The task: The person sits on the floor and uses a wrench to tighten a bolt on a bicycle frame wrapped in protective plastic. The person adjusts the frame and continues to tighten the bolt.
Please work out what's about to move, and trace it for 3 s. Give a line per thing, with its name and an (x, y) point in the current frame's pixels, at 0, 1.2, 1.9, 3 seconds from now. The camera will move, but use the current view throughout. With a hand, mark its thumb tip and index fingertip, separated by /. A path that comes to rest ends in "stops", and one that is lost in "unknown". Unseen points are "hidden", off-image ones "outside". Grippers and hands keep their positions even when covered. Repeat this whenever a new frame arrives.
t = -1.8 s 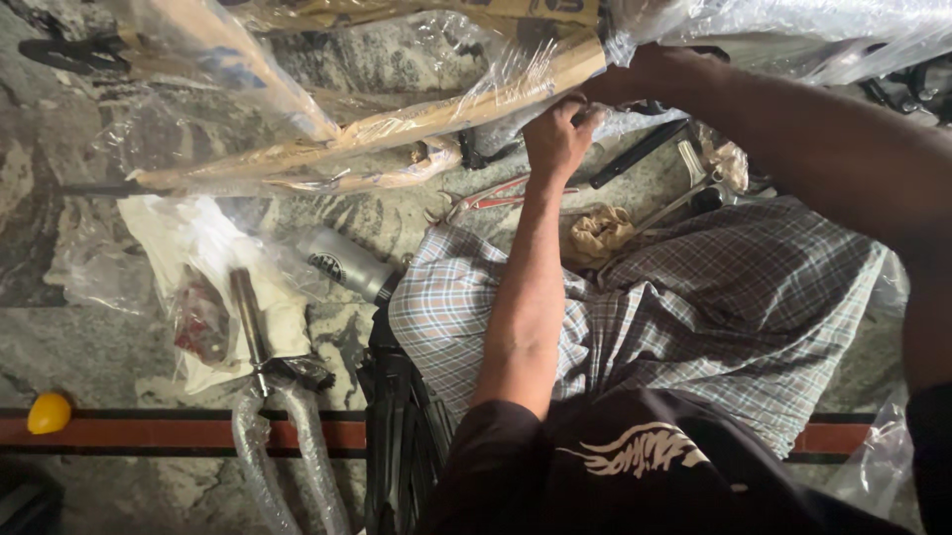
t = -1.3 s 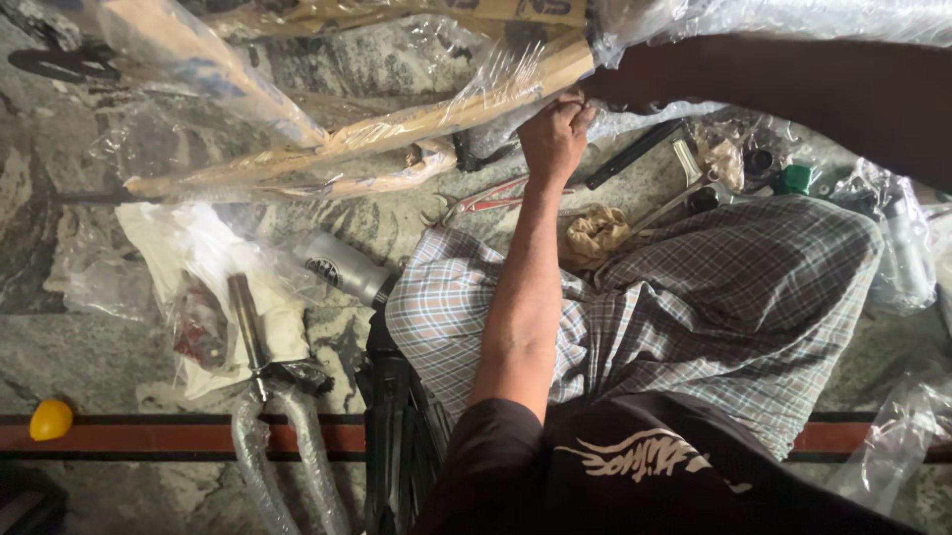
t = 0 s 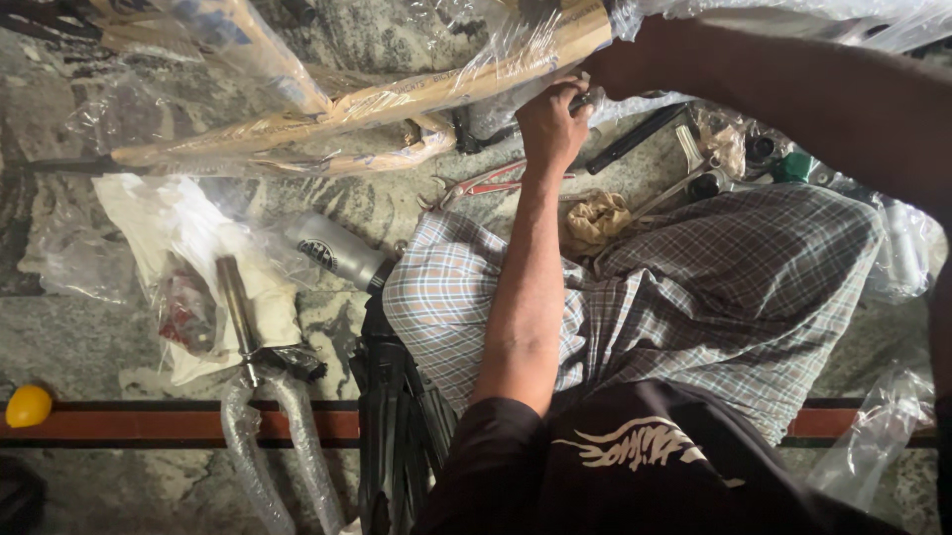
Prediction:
bicycle frame wrapped in plastic and cardboard: (580, 42) (576, 45) (568, 39) (547, 41)
right hand: (617, 85)/(594, 79) (614, 84)/(608, 73) (611, 90)/(606, 84) (612, 123)/(609, 109)

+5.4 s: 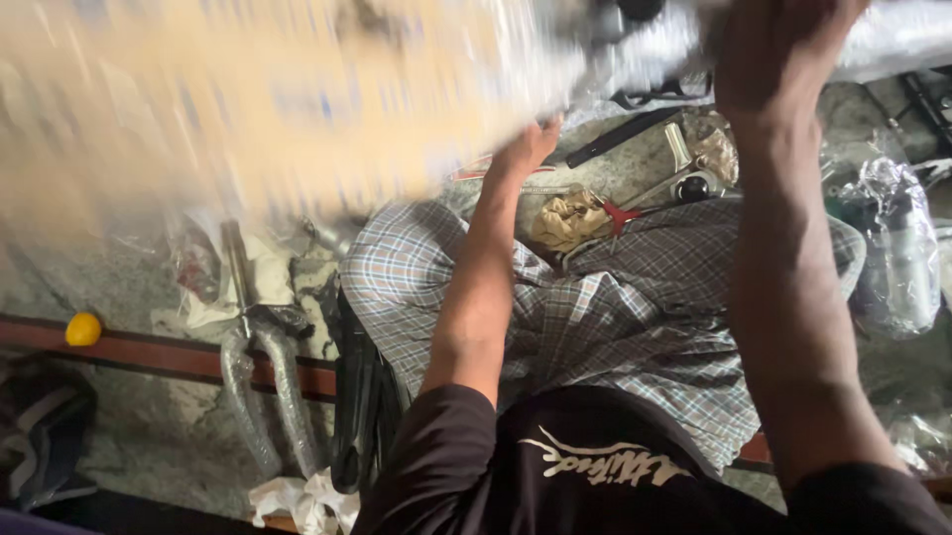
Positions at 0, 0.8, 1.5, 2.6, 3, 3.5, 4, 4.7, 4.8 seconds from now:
bicycle frame wrapped in plastic and cardboard: (550, 52) (554, 228) (579, 230) (585, 234) (586, 232) (586, 231) (585, 229) stops
left hand: (556, 128)/(556, 96) (554, 113)/(552, 82) (551, 98)/(562, 74) (553, 102)/(566, 78) (553, 104)/(567, 79) (562, 101)/(569, 79) stops

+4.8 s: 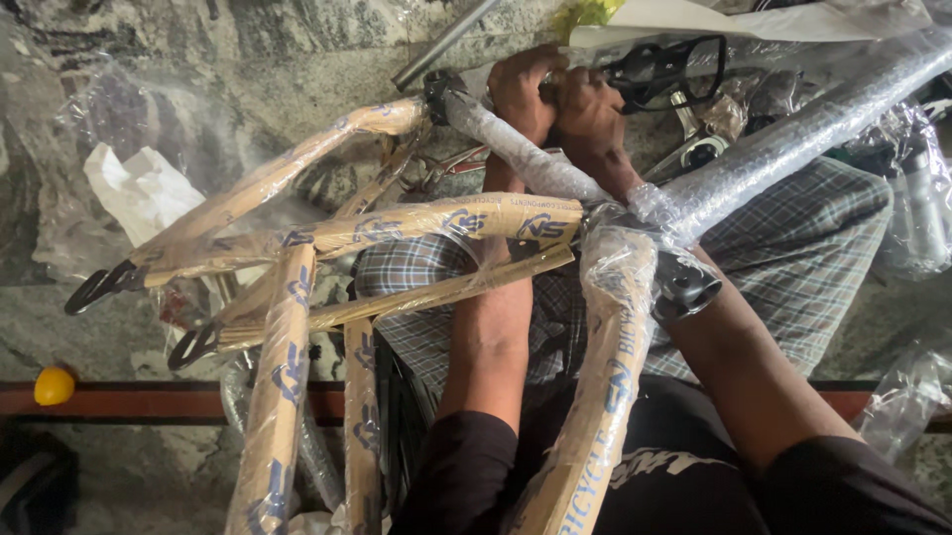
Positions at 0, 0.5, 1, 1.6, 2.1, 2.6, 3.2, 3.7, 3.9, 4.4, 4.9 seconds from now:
bicycle frame wrapped in plastic and cardboard: (592, 220) (596, 220) (577, 217) (595, 39) (535, 14) (531, 11) (560, 31) (558, 46) (567, 41) (556, 21) (560, 11)
hammer with steel handle: (446, 40) (446, 40) (446, 40) hidden hidden hidden hidden hidden hidden (639, 176) (620, 194)
left hand: (556, 83)/(561, 62) (549, 87)/(564, 63) (553, 83)/(564, 57) (551, 89)/(545, 58) (574, 77)/(565, 55) (575, 77)/(566, 62) (570, 73)/(559, 56) (568, 70)/(555, 46) (573, 70)/(559, 54) stops
right hand: (555, 94)/(573, 78) (578, 122)/(584, 116) (645, 235)/(651, 176) (641, 87)/(673, 40) unknown

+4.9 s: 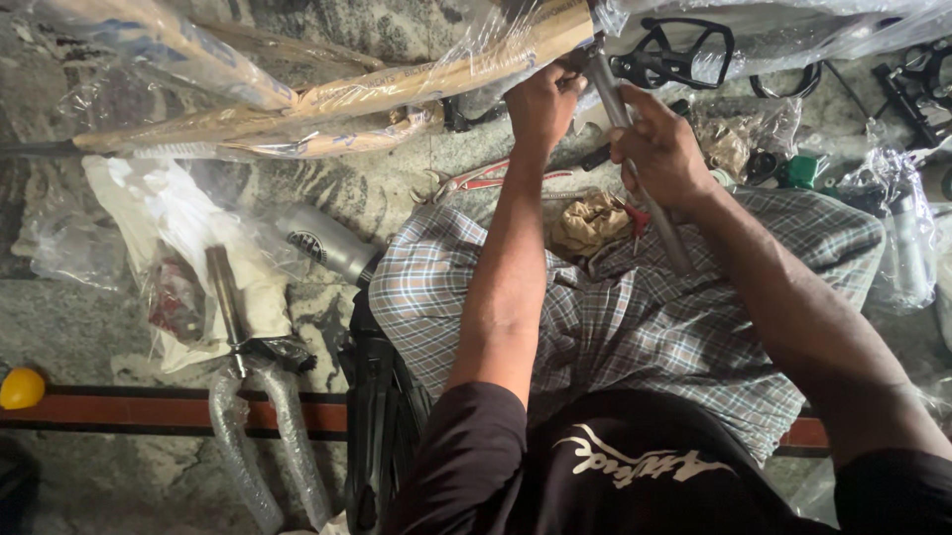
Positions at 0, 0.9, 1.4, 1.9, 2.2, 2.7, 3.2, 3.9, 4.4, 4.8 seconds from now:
red three-way hex wrench: (637, 218) (637, 218) (637, 218) (637, 218) (637, 218) (637, 218) (637, 218) (637, 218) (637, 218) (657, 186)
hammer with steel handle: (632, 156) (635, 152) (641, 148) (639, 143) (637, 144) (638, 150) (640, 148) (636, 212) (612, 275) (623, 265)
right hand: (620, 140)/(616, 91) (628, 144)/(626, 99) (634, 132)/(633, 94) (623, 147)/(637, 87) (624, 146)/(630, 90) (624, 145)/(633, 92) (622, 146)/(635, 91) (624, 213)/(632, 166) (598, 258)/(592, 248) (632, 225)/(625, 212)

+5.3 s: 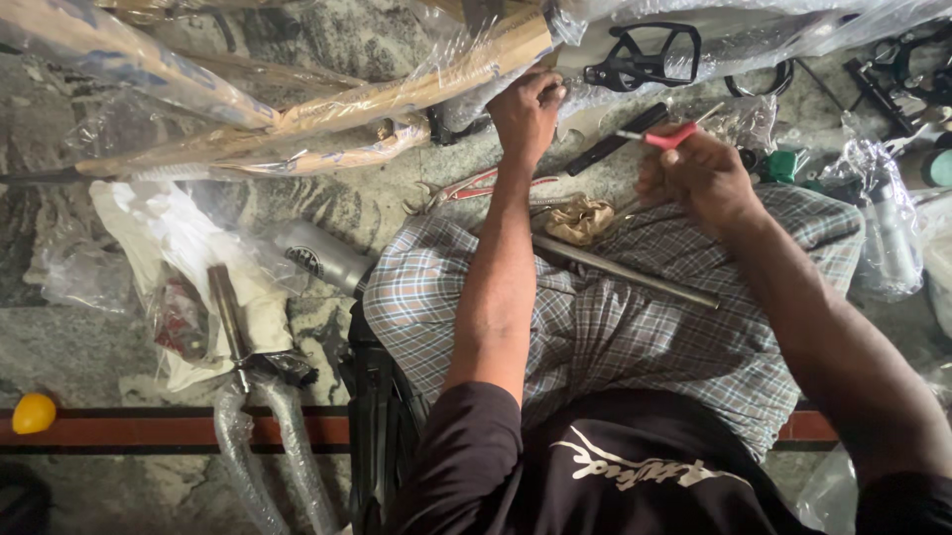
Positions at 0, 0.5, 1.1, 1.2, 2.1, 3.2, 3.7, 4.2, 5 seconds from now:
bicycle frame wrapped in plastic and cardboard: (535, 36) (538, 33) (542, 40) (542, 40) (546, 37) (546, 35) (554, 38) (561, 35) (569, 34)
red three-way hex wrench: (669, 138) (624, 135) (573, 54) (574, 55) (561, 59) hidden hidden hidden hidden
right hand: (664, 160)/(650, 151) (633, 146)/(620, 136) (582, 59)/(596, 61) (582, 60)/(598, 62) (595, 64)/(570, 57) (579, 70)/(581, 68) (561, 69)/(587, 68) (588, 87)/(554, 85) (548, 81)/(539, 72)

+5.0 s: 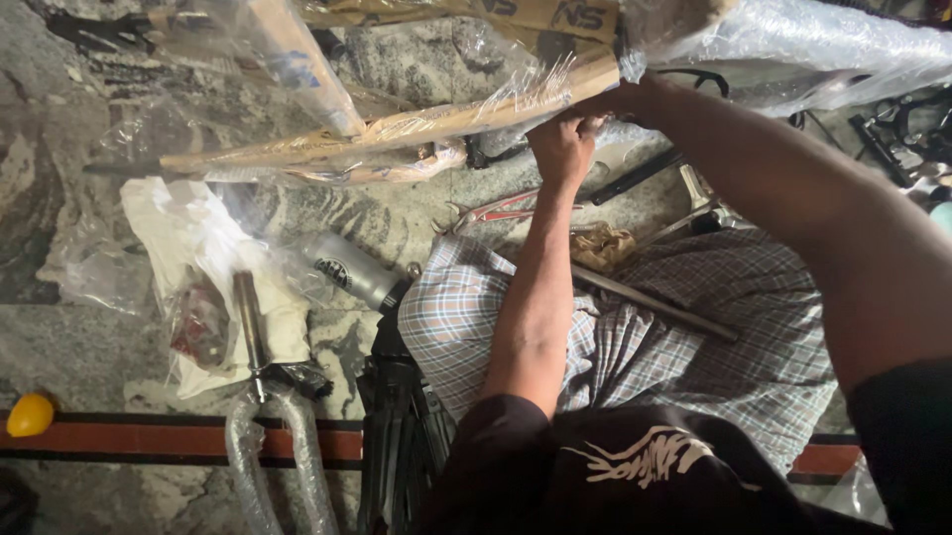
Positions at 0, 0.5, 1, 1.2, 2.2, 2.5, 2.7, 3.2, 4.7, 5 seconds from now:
bicycle frame wrapped in plastic and cardboard: (598, 74) (595, 78) (594, 77) (594, 78) (587, 84) (590, 79) (590, 66) (583, 84) (576, 70) (577, 71)
right hand: (569, 116)/(559, 107) (620, 115)/(608, 103) (612, 131)/(592, 127) (595, 132)/(562, 132) (576, 131)/(573, 129) (582, 116)/(576, 111) (619, 110)/(612, 100) (602, 125)/(593, 120) (586, 115)/(587, 110) (592, 127)/(598, 121)

